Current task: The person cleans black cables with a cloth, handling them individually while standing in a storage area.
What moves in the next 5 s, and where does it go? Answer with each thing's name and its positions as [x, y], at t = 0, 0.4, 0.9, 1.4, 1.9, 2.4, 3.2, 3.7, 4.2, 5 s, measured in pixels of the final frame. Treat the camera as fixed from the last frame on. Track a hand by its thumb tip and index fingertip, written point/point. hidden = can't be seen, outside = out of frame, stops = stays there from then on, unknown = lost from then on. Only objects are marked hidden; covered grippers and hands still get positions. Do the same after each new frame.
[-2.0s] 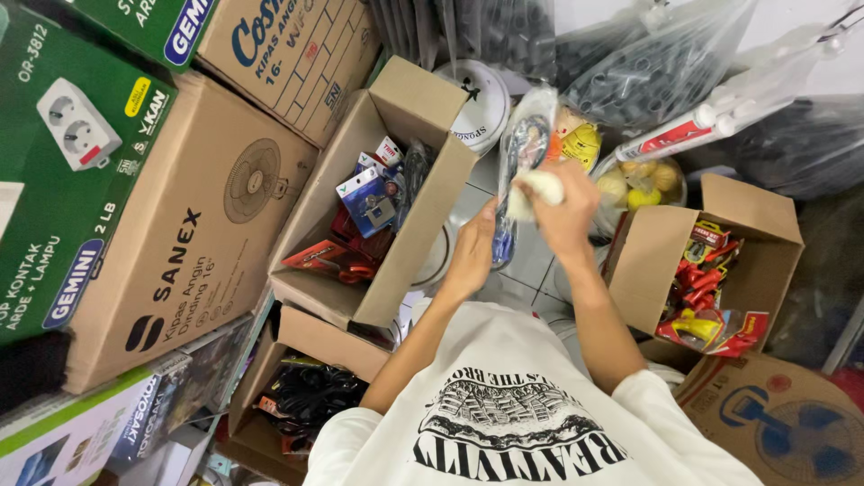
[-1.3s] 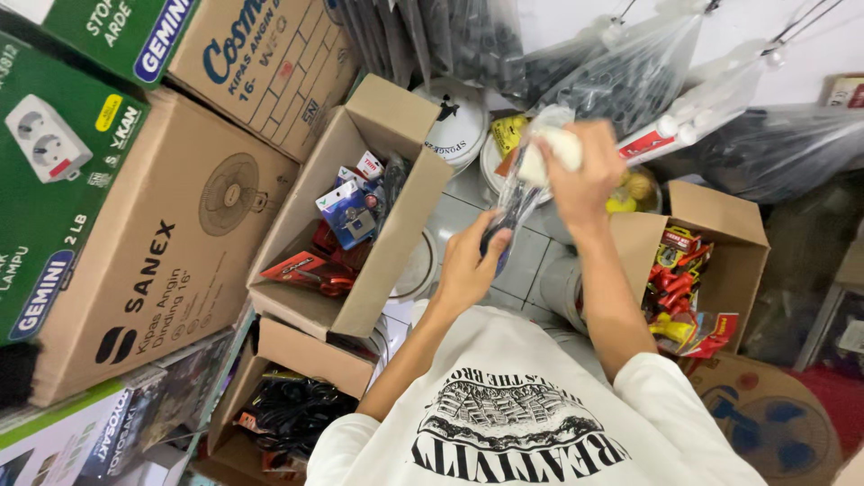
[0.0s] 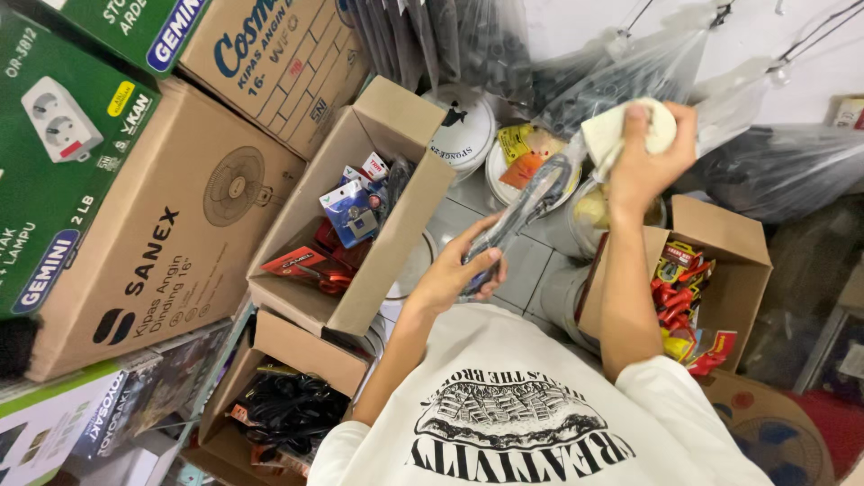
cream cloth: [624, 131] [539, 198] [543, 246] [642, 165] [605, 148] [568, 189] [562, 221] [509, 240] [509, 245] [517, 207]
bagged black cable with blue plugs: [520, 216] [506, 215] [506, 204] [512, 210] [514, 225] [508, 226] [490, 242] [468, 182] [484, 214] [497, 232]
left hand: [495, 253]/[504, 217] [483, 238]/[501, 219] [474, 231]/[491, 211] [478, 242]/[495, 223] [482, 249]/[500, 233] [477, 248]/[494, 231] [468, 240]/[488, 234] [452, 200]/[458, 176] [477, 206]/[477, 188] [510, 251]/[496, 208]
right hand: [629, 110]/[645, 116] [525, 186]/[548, 183] [542, 220]/[563, 208] [667, 146]/[653, 141] [595, 128]/[618, 131] [574, 176]/[570, 172] [551, 228]/[552, 206] [491, 227]/[505, 220] [495, 242]/[517, 225] [510, 185]/[536, 177]

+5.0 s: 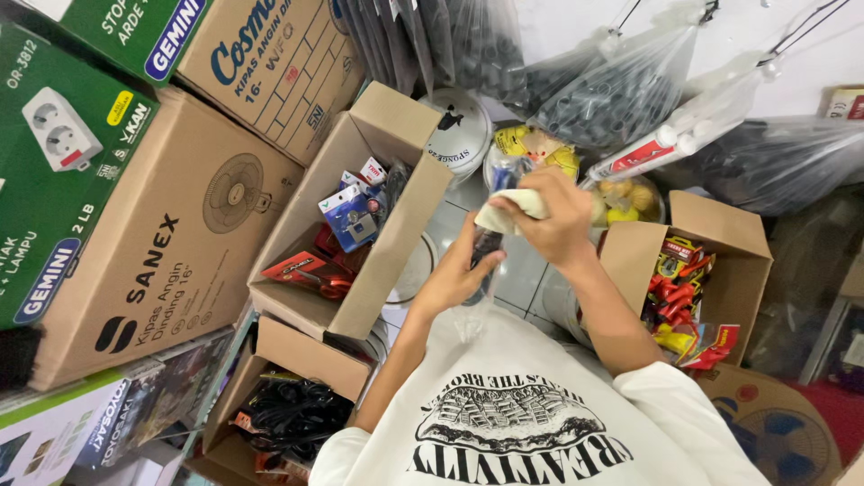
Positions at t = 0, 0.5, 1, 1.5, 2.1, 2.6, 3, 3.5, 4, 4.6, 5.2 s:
cream cloth: [510, 209] [581, 204] [596, 158] [539, 193] [508, 217] [596, 159] [550, 182] [560, 171] [509, 193] [564, 203] [573, 225]
bagged black cable with blue plugs: [491, 235] [480, 228] [493, 244] [490, 218] [493, 211] [487, 226] [486, 230] [487, 245] [500, 255] [485, 229] [496, 196]
left hand: [505, 253]/[490, 211] [483, 245]/[478, 210] [475, 246]/[505, 231] [464, 222]/[490, 208] [501, 249]/[496, 217] [490, 265]/[487, 223] [486, 266]/[491, 240] [479, 284]/[484, 265] [477, 301]/[489, 278] [465, 262]/[485, 224] [432, 195]/[429, 187]
right hand: [503, 188]/[528, 179] [597, 184]/[599, 179] [611, 138]/[594, 134] [519, 180]/[537, 176] [488, 235]/[518, 197] [569, 161]/[613, 144] [526, 180]/[570, 161] [548, 168]/[556, 143] [505, 203]/[510, 174] [531, 222]/[520, 187] [561, 203]/[563, 192]

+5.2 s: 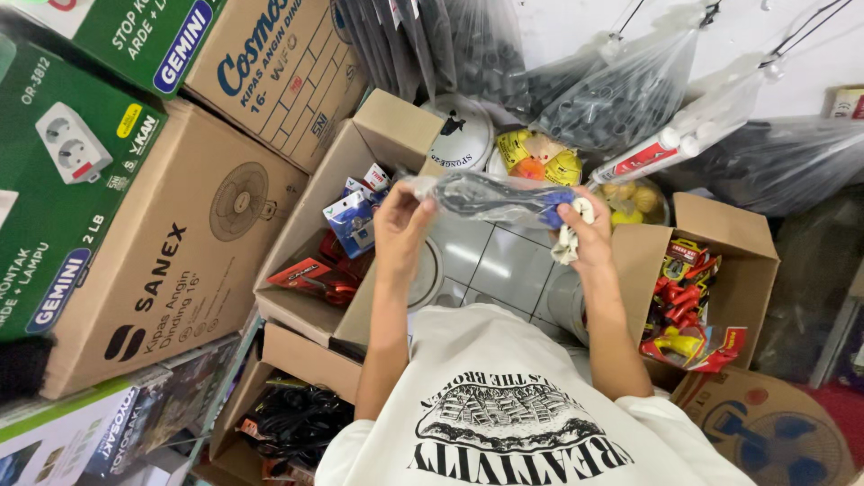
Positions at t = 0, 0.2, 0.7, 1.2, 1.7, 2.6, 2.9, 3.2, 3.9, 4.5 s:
cream cloth: [572, 229] [551, 239] [527, 194] [517, 192] [523, 178] [503, 145] [531, 87] outside outside outside
bagged black cable with blue plugs: [495, 201] [492, 194] [472, 187] [471, 186] [458, 202] [464, 142] [483, 84] outside outside outside
left hand: [433, 199]/[430, 191] [439, 178]/[434, 180] [469, 187]/[468, 186] [477, 197]/[467, 187] [470, 196]/[464, 191] [465, 154]/[455, 130] [479, 65]/[481, 68] outside outside outside
right hand: [560, 208]/[562, 196] [538, 216]/[541, 198] [492, 212]/[498, 166] [489, 190]/[500, 189] [488, 182]/[489, 149] [484, 141]/[477, 126] [508, 68]/[506, 68] outside outside outside

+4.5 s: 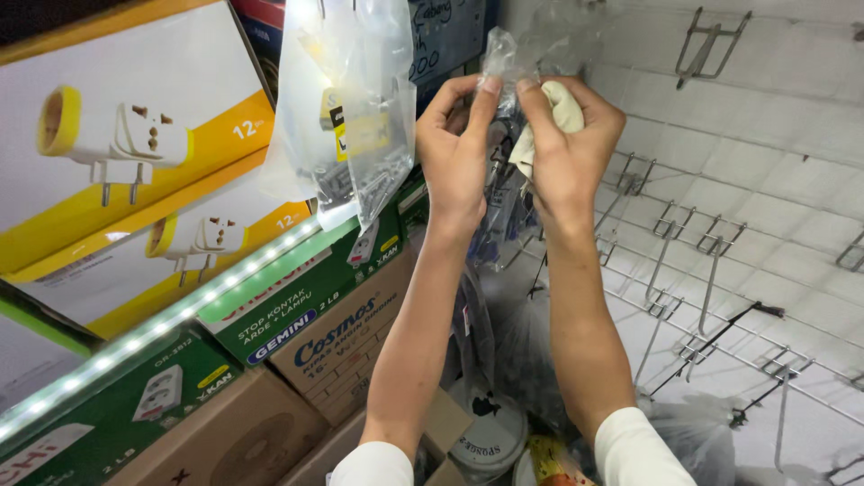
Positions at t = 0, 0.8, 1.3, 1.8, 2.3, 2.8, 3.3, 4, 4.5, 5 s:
cream cloth: [551, 121] [559, 93] [565, 99] [518, 272] [489, 428] [471, 483] outside outside outside outside
bagged black cable with blue plugs: [504, 142] [513, 149] [526, 148] [508, 149] hidden hidden hidden hidden hidden hidden
left hand: [490, 88]/[495, 91] [515, 56]/[520, 59] [519, 73]/[514, 65] [471, 217]/[472, 207] [446, 434]/[447, 421] outside outside outside/[396, 476] outside/[405, 467] [405, 485]/[394, 481]
right hand: [525, 83]/[526, 92] [542, 60]/[542, 66] [547, 68]/[562, 63] [499, 244]/[511, 233] [477, 424]/[474, 405] [459, 479]/[460, 467] outside outside outside/[427, 485] outside/[423, 484]

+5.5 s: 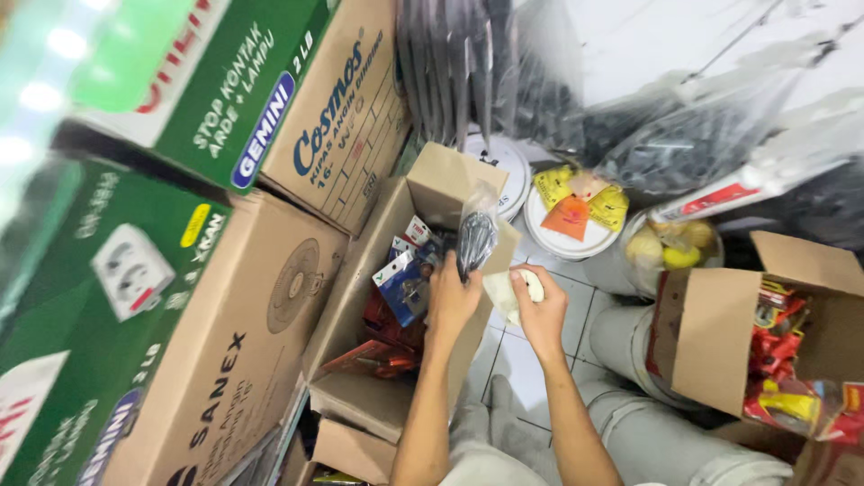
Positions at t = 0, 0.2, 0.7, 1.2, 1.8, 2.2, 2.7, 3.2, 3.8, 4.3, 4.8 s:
cream cloth: [513, 290] [552, 340] [610, 411] [686, 416] [804, 423] [701, 369] [712, 344] [743, 417] [859, 305] [627, 470] [668, 393]
bagged black cable with blue plugs: [475, 243] [508, 311] [626, 404] [691, 456] [703, 458] outside [710, 485] outside outside [652, 388] [651, 390]
left hand: [473, 270]/[454, 250] [504, 317]/[489, 290] [580, 361]/[588, 337] [634, 421]/[640, 383] [637, 425]/[631, 365] [650, 445]/[655, 384] [641, 441]/[638, 379] [627, 453]/[630, 394] [599, 443]/[593, 383] [588, 358]/[628, 355] [607, 374]/[619, 349]
right hand: [515, 276]/[516, 274] [562, 319]/[557, 323] [598, 411]/[611, 387] [684, 401]/[712, 388] [784, 404]/[801, 382] [695, 353]/[707, 335] [723, 315]/[757, 317] [779, 421]/[751, 387] outside [607, 461]/[633, 444] [660, 368]/[694, 373]

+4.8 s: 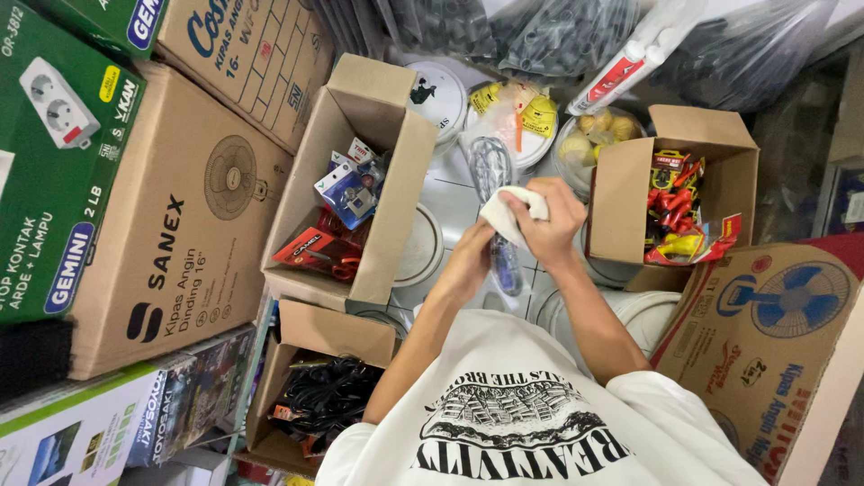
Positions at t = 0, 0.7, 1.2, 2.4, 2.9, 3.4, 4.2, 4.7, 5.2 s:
cream cloth: [513, 212] [537, 210] [536, 246] [530, 233] [539, 232] [519, 243] [534, 259] [537, 260] [540, 226]
bagged black cable with blue plugs: [497, 209] [493, 215] [513, 222] [515, 194] [516, 188] [482, 177] [467, 200] [478, 197] [498, 208]
left hand: [491, 227]/[505, 211] [502, 240]/[506, 227] [505, 260]/[514, 232] [503, 251]/[496, 238] [497, 236]/[494, 218] [479, 219]/[470, 222] [463, 182]/[468, 180] [485, 194]/[477, 191] [513, 215]/[496, 181]
right hand: [505, 193]/[528, 191] [531, 193]/[545, 177] [510, 241]/[508, 201] [501, 221]/[509, 215] [527, 200]/[525, 186] [498, 253]/[499, 228] [511, 257]/[513, 243] [515, 251]/[509, 224] [515, 210]/[519, 202]

